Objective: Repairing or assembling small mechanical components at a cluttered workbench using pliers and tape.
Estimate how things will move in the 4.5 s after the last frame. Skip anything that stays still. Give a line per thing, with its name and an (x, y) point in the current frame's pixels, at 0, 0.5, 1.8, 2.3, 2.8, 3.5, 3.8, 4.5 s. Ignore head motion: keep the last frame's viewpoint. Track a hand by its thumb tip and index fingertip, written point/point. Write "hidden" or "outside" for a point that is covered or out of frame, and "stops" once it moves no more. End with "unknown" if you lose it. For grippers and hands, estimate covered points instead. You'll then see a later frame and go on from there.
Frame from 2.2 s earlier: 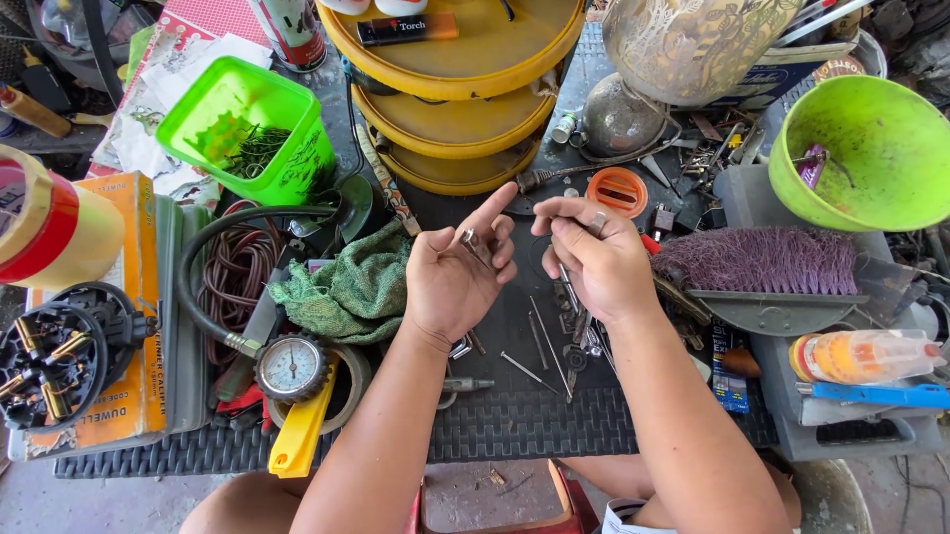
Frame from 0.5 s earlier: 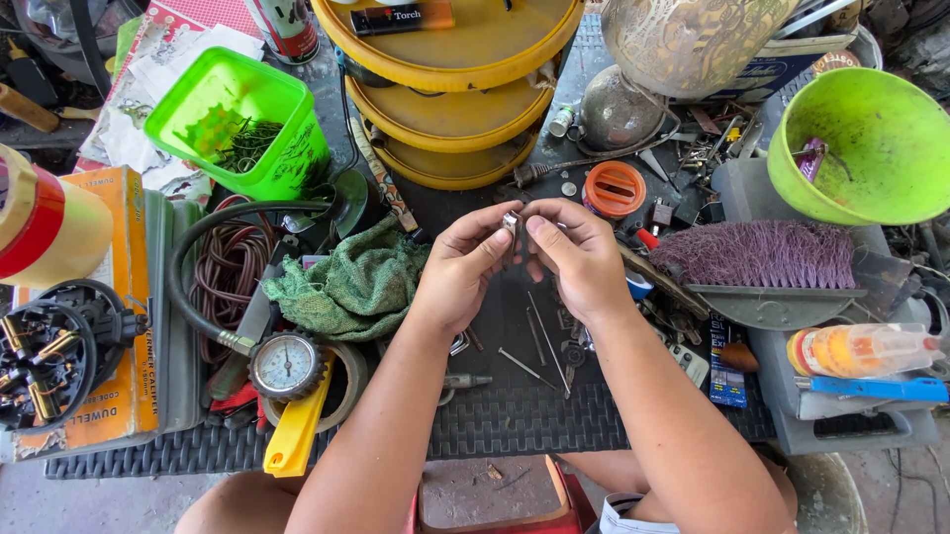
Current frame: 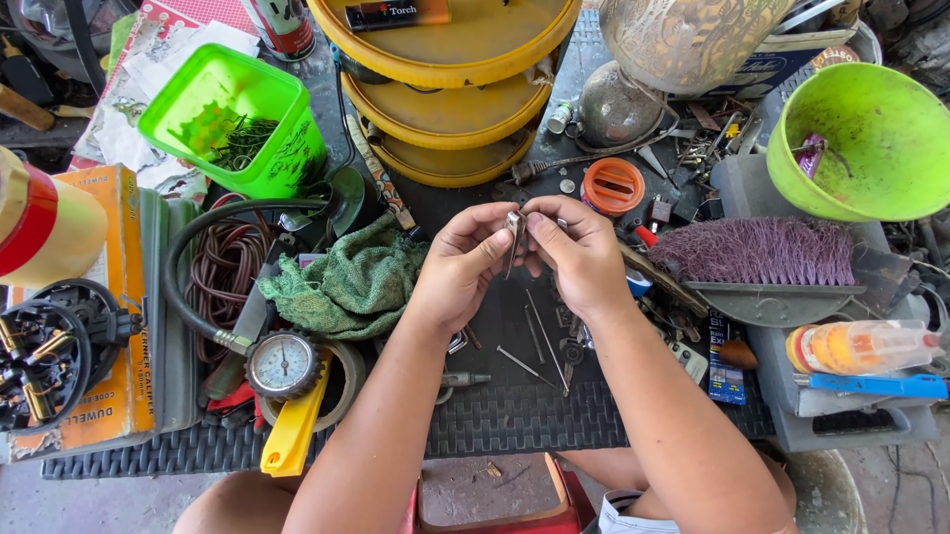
left hand: (509, 233)/(512, 204) (506, 231)/(511, 209) (503, 225)/(508, 209) (495, 233)/(507, 226) (492, 238)/(500, 224) (506, 240)/(514, 223) (495, 228)/(504, 208) (503, 235)/(509, 213)
right hand: (531, 218)/(520, 209) (528, 221)/(521, 214) (535, 232)/(523, 207) (563, 205)/(533, 222) (531, 232)/(533, 228) (529, 234)/(536, 240) (516, 229)/(506, 238) (526, 232)/(510, 242)

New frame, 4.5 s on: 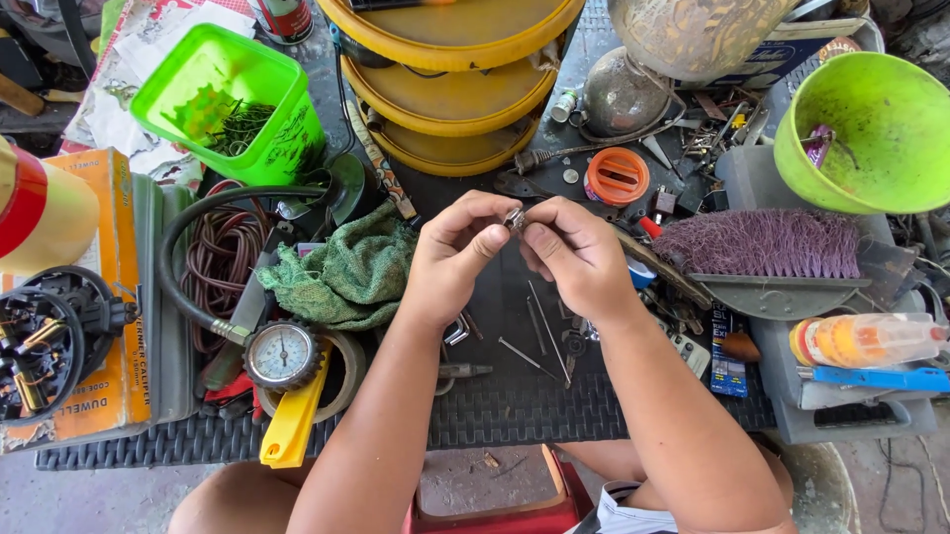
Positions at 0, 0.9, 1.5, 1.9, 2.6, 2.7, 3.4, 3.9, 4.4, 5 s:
metal nail clipper: (514, 220) (504, 242) (493, 211) (488, 209) (489, 198) (489, 195) outside hidden hidden hidden
left hand: (507, 224)/(514, 202) (511, 228)/(516, 239) (483, 200)/(493, 189) (475, 202)/(490, 180) (501, 209)/(501, 174) (502, 209)/(499, 170) (534, 232)/(531, 205) (507, 224)/(505, 209) (532, 248)/(538, 235) (520, 229)/(528, 217)
right hand: (531, 222)/(514, 232) (533, 218)/(523, 226) (506, 222)/(500, 212) (505, 235)/(498, 227) (505, 235)/(499, 224) (507, 233)/(501, 220) outside outside (574, 261)/(572, 255) (557, 265)/(570, 260)

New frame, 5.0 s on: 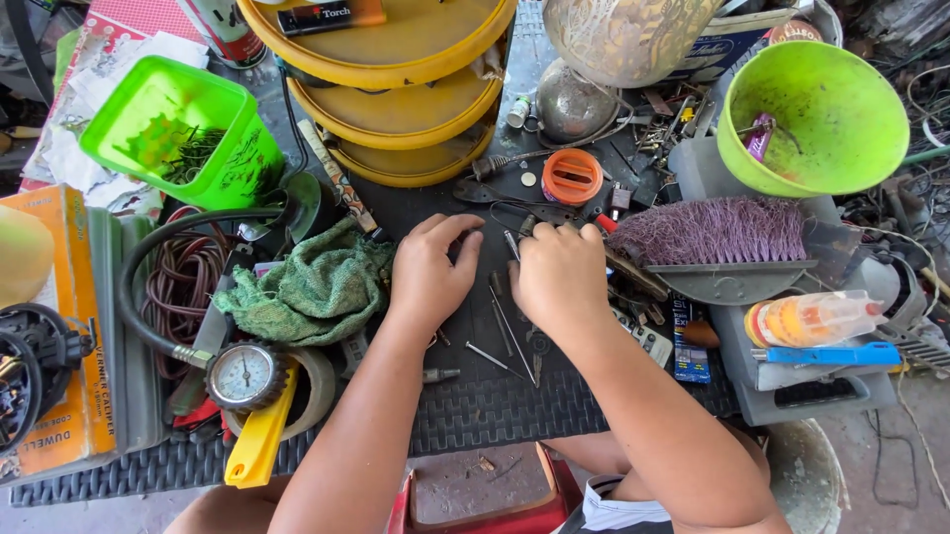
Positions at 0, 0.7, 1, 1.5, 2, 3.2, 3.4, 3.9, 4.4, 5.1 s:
silver pencil tire pressure gauge: (514, 248) (568, 214) (562, 214) (526, 200) (468, 203) (427, 194) stops
left hand: (475, 235)/(482, 223) (477, 226)/(502, 218) (501, 254)/(500, 218) (467, 222)/(455, 207) (425, 209)/(414, 181) (371, 201)/(381, 187) (363, 200)/(372, 186) (364, 202)/(371, 189) (365, 201)/(374, 190) (371, 202)/(380, 189)
right hand: (517, 267)/(530, 261) (601, 197)/(598, 194) (590, 203)/(585, 194) (600, 190)/(589, 177) (547, 212)/(546, 205) (585, 194)/(580, 191) (594, 193)/(586, 191) (589, 200)/(581, 197) (588, 198)/(579, 196) (577, 201)/(579, 189)

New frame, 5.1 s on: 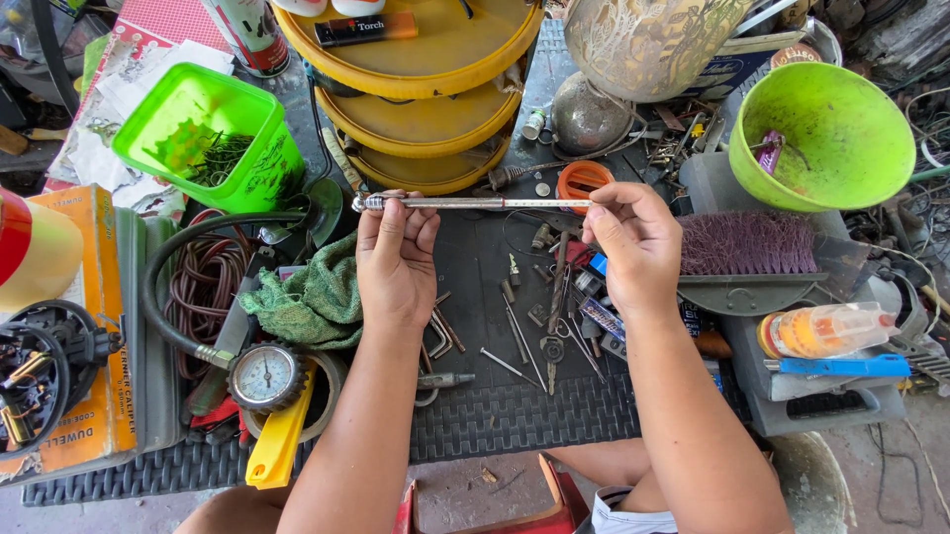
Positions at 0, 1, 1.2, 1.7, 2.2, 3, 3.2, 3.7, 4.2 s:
right hand: (592, 210)/(594, 199) (603, 201)/(589, 202) (599, 202)/(586, 202) (597, 204)/(586, 200) (611, 198)/(594, 193) stops

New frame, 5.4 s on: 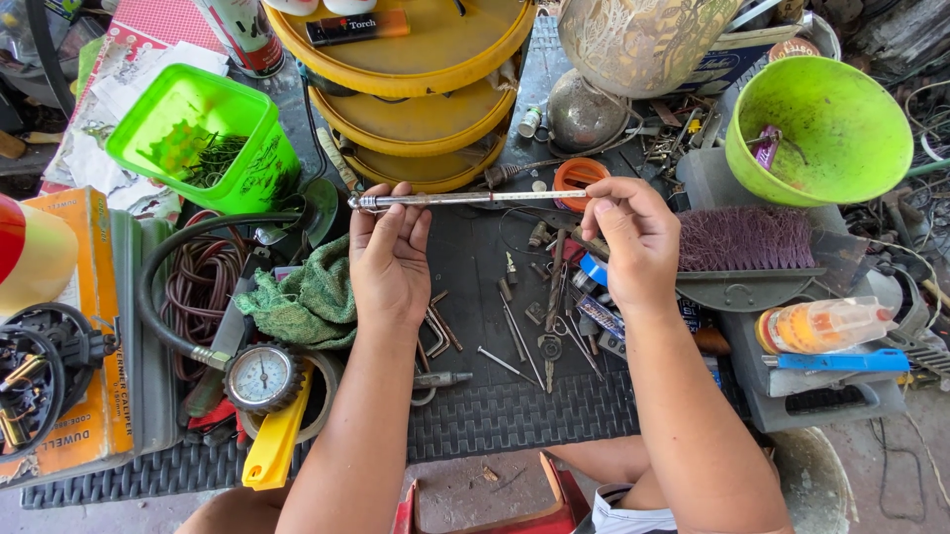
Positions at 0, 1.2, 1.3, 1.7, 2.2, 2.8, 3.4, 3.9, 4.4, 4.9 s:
silver pencil tire pressure gauge: (438, 199) (461, 208) (461, 208) (463, 216) (449, 222) (462, 192) (469, 190) (473, 207) (484, 212) (470, 214)
left hand: (396, 211)/(384, 188) (432, 216)/(423, 201) (434, 216)/(426, 202) (443, 214)/(434, 201) (462, 216)/(455, 204) (514, 239)/(510, 232) (501, 238)/(503, 226) (506, 244)/(499, 232) (509, 249)/(500, 241) (513, 244)/(493, 229)
right hand: (599, 200)/(586, 193) (555, 220)/(537, 213) (550, 224)/(534, 215) (531, 235)/(535, 217) (517, 237)/(508, 238) (497, 257)/(497, 271) (498, 262)/(500, 284) (494, 275)/(503, 291) (503, 273)/(504, 293) (496, 261)/(499, 276)

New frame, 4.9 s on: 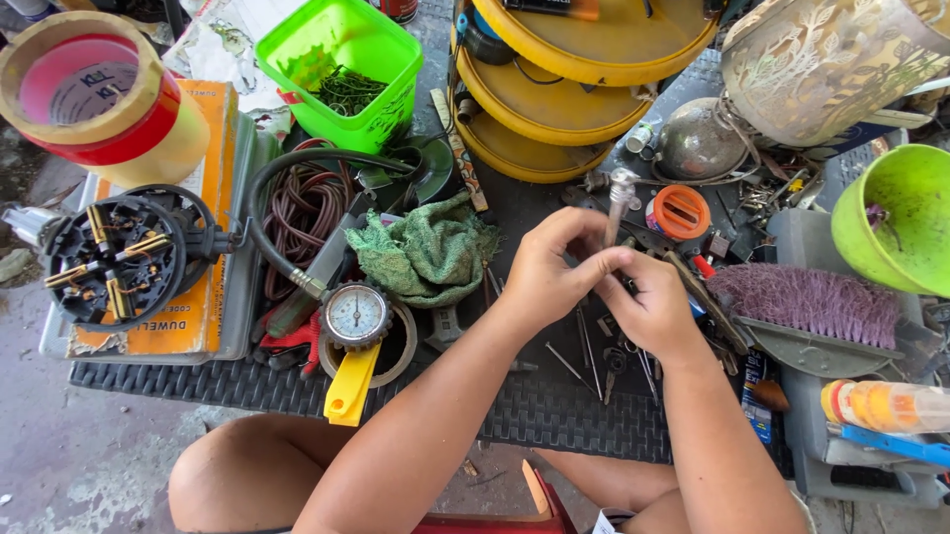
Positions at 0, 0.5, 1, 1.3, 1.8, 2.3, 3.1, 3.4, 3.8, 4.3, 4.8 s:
silver pencil tire pressure gauge: (616, 212) (549, 269) (537, 269) (504, 266) (502, 288) (524, 323) stops
left hand: (633, 253)/(613, 233) (480, 184)/(464, 152) (426, 176)/(422, 148) (418, 179)/(418, 144) (499, 199)/(513, 185) (546, 368)/(544, 355) (486, 346)/(490, 334) (499, 350)/(489, 333) (481, 351)/(490, 328) (469, 352)/(481, 325) (478, 345)/(485, 323)
right hand: (595, 265)/(592, 280) (547, 296)/(574, 316) (536, 300)/(558, 338) (488, 317)/(511, 337) (474, 345)/(502, 374) (592, 410)/(597, 413) (587, 391)/(593, 396) (591, 388)/(595, 393) (583, 387)/(592, 368) (605, 382)/(594, 365) (588, 377)/(589, 369)

